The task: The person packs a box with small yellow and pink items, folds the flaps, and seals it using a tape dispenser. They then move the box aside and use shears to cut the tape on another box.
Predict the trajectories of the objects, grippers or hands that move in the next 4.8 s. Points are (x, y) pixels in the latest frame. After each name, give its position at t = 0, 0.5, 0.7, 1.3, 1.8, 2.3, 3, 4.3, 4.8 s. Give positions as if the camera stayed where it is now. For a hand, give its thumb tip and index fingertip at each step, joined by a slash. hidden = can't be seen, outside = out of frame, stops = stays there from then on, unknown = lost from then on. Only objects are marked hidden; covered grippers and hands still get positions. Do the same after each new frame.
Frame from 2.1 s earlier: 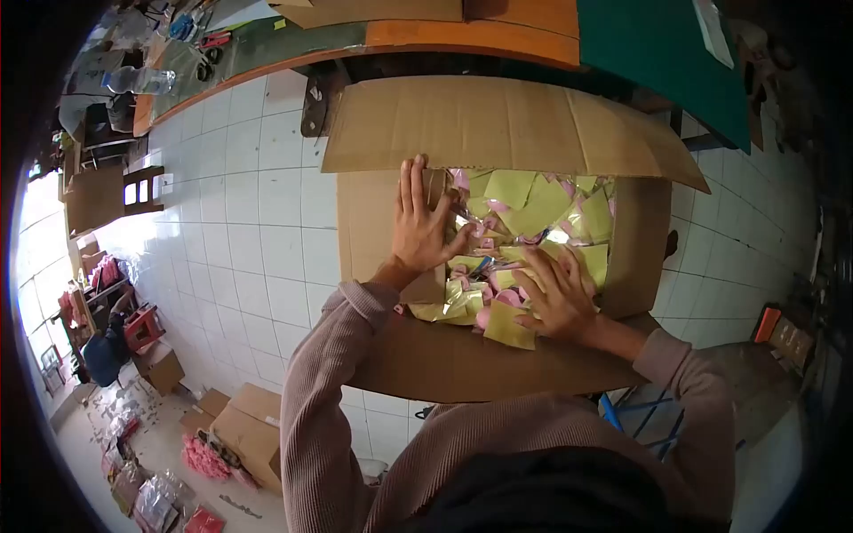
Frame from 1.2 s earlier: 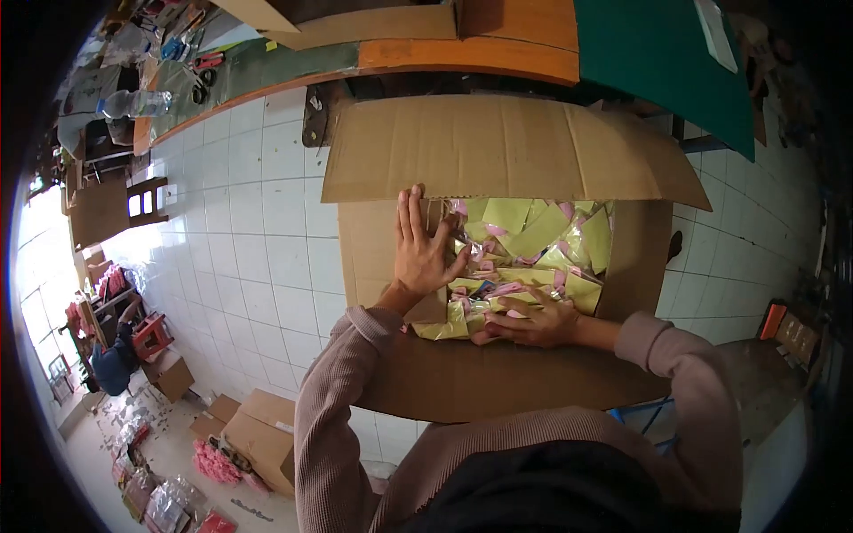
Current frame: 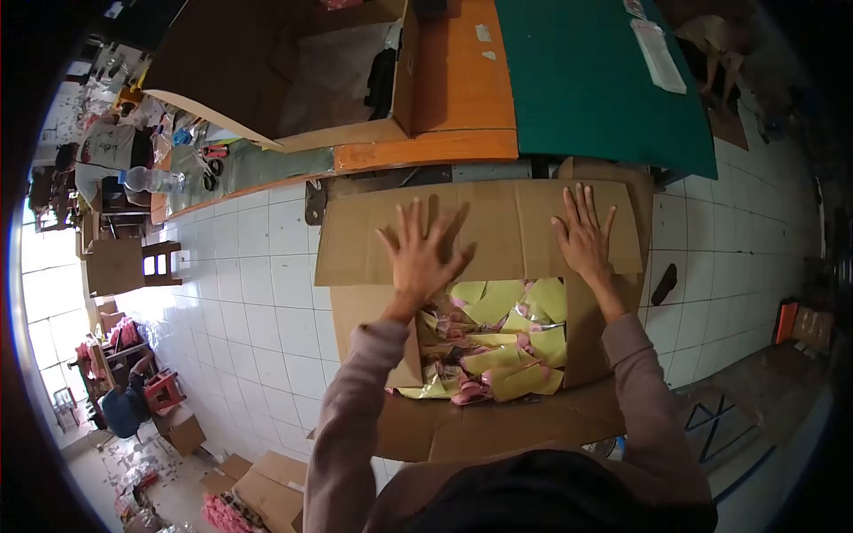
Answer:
large cardboard box: (480, 313) (487, 313) (484, 313) (477, 310) (471, 308) (452, 309) (449, 308) (481, 291) (486, 298)
left hand: (453, 259)/(441, 224) (471, 259)/(459, 218) unknown
right hand: (554, 221)/(571, 188) (625, 209)/(602, 187) (594, 195)/(617, 155) (678, 196)/(708, 149) (517, 239)/(525, 194) (237, 263)/(219, 183) (377, 225)/(413, 195) (513, 288)/(521, 285) (634, 440)/(669, 382)

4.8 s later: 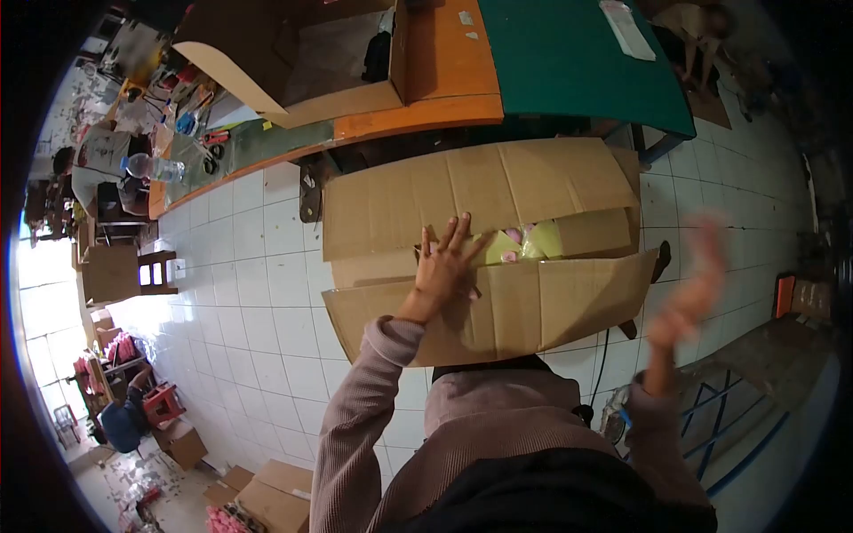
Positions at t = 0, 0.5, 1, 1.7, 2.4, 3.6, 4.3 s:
large cardboard box: (484, 251) (483, 248) (479, 251) (464, 250) (475, 260) (466, 249) (458, 255)
left hand: (471, 300)/(485, 227) (499, 261)/(476, 218) (492, 250)/(474, 226) (508, 267)/(474, 227) (464, 243)/(453, 229) (336, 341)/(334, 330) (146, 160)/(146, 157)
right hand: (660, 338)/(679, 266) (559, 244)/(584, 209) (553, 247)/(581, 217) (422, 170)/(454, 160) (431, 164)/(453, 163) (411, 165)/(431, 149) (399, 212)/(411, 179)

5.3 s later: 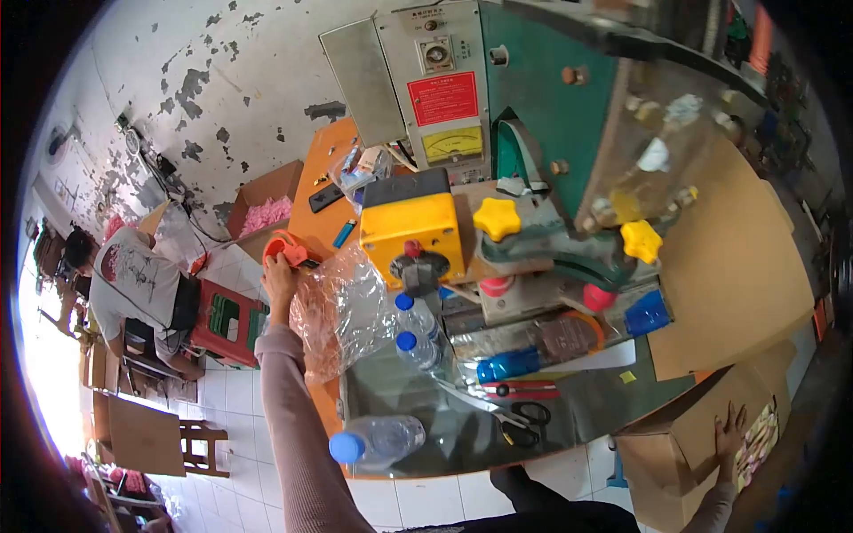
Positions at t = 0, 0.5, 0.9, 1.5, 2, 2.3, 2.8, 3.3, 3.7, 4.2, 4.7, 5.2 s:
orange tape dispenser with brown tape: (285, 249) (126, 357) hidden outside outside outside outside (736, 388) (753, 383) (747, 299) stops
clear plastic bag: (340, 309) (233, 426) hidden (680, 452) (737, 475) (765, 486) (423, 484) stops
left hand: (295, 270)/(282, 258) (156, 351)/(137, 335) unknown
right hand: (717, 419)/(731, 403) (709, 418)/(726, 401) (701, 418)/(706, 398) (736, 475)/(746, 412) (777, 409)/(771, 411) (741, 451)/(732, 446) (753, 390)/(738, 366) (746, 404)/(744, 377) (767, 384)/(757, 368) (758, 292)/(747, 288) unknown

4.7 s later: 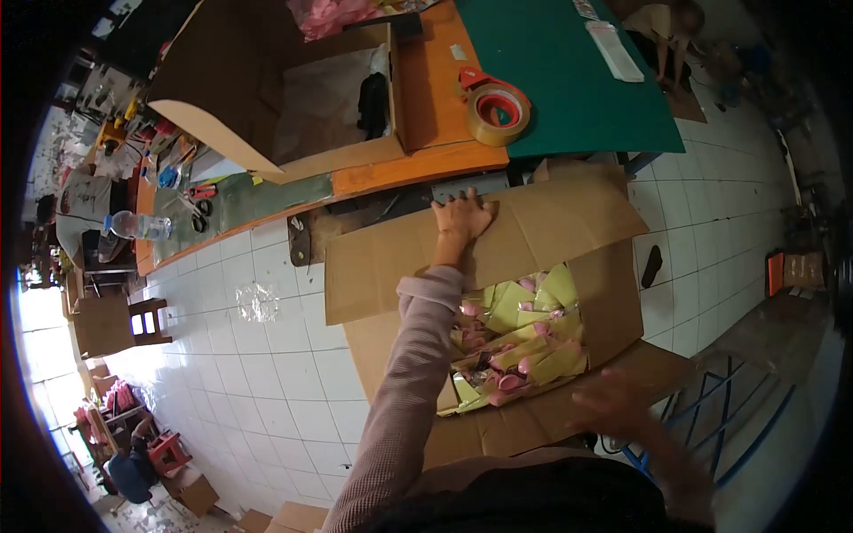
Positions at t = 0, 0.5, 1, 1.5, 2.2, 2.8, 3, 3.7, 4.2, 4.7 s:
large cardboard box: (496, 320) (493, 292) (496, 291) (488, 299) (486, 299) (489, 299) (490, 303) (485, 315) (482, 330) (486, 317)
left hand: (497, 205)/(469, 196) (521, 214)/(494, 197) (510, 199)/(492, 195) (507, 229)/(500, 199) (497, 324)/(470, 294) (485, 312)/(472, 289) (474, 318)/(468, 299) (468, 220)/(463, 217) (469, 278)/(464, 257) (507, 371)/(503, 301)
right hand: (566, 424)/(579, 402) (522, 289)/(538, 299) (526, 278)/(541, 283) (478, 198)/(490, 196) (463, 204)/(480, 197) (466, 206)/(484, 195) (465, 213)/(485, 202) (485, 213)/(492, 218) (489, 276)/(490, 262) (483, 222)/(485, 223)

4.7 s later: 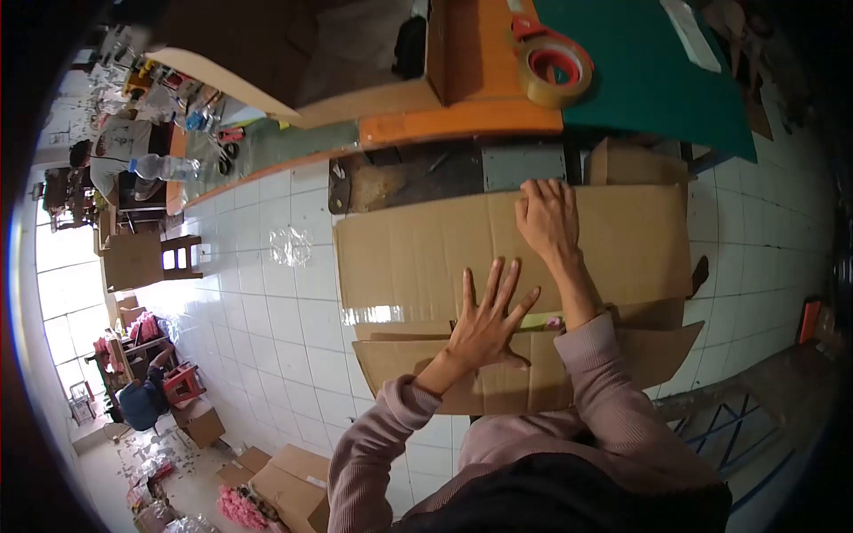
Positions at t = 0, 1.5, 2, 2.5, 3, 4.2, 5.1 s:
large cardboard box: (517, 300) (523, 288) (527, 284) (519, 291) (514, 288) (515, 309) (519, 318)
pile of yellow and pink packets: (540, 321) (540, 321) (540, 321) (540, 321) (540, 321) (519, 309) (525, 326)
left hand: (524, 370)/(536, 291) (534, 316)/(530, 282) (537, 313)/(532, 275) (537, 309)/(530, 272) (540, 307)/(527, 268) (464, 183)/(469, 169) (449, 306)/(466, 249)
right hand: (527, 195)/(531, 196) (547, 321)/(557, 310) (624, 295)/(657, 270) (565, 352)/(576, 327) (443, 411)/(416, 390) (489, 281)/(455, 216) (505, 384)/(467, 344)

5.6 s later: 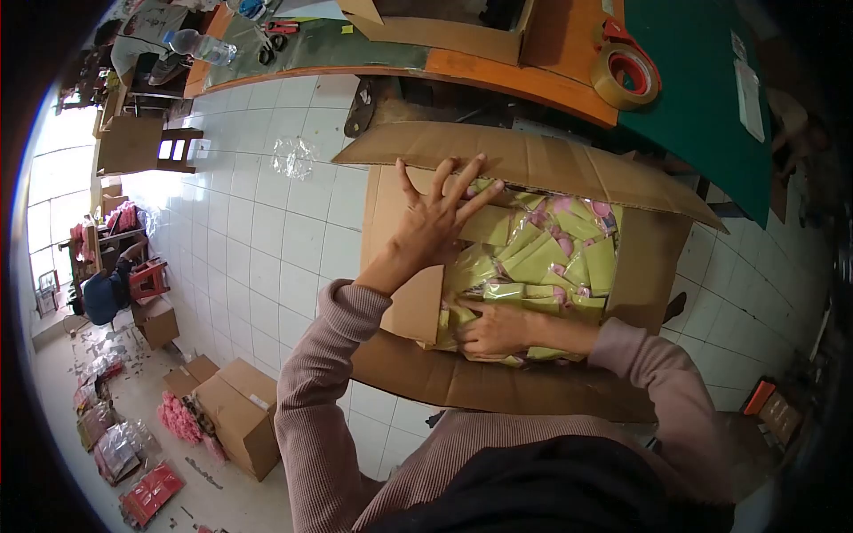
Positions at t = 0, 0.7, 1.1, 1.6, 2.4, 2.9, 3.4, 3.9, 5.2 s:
large cardboard box: (520, 269) (520, 269) (520, 269) (520, 269) (528, 263) (526, 260) (530, 269) (504, 261) (524, 280)
pile of yellow and pink packets: (529, 273) (533, 277) (533, 279) (531, 283) (526, 301) stops
left hand: (453, 245)/(498, 185) (461, 242)/(504, 187) (463, 249)/(502, 188) (463, 246)/(502, 193) (479, 248)/(497, 216) (476, 241)/(494, 218) (473, 235)/(489, 213) (345, 223)/(365, 234) (369, 273)/(355, 273)
right hand: (476, 355)/(476, 336) (521, 364)/(490, 340) (475, 295)/(467, 263) (482, 326)/(464, 289) (660, 182)/(676, 158) (625, 181)/(642, 168) (577, 157)/(596, 154) (613, 158)/(630, 162) (665, 289)/(652, 289)

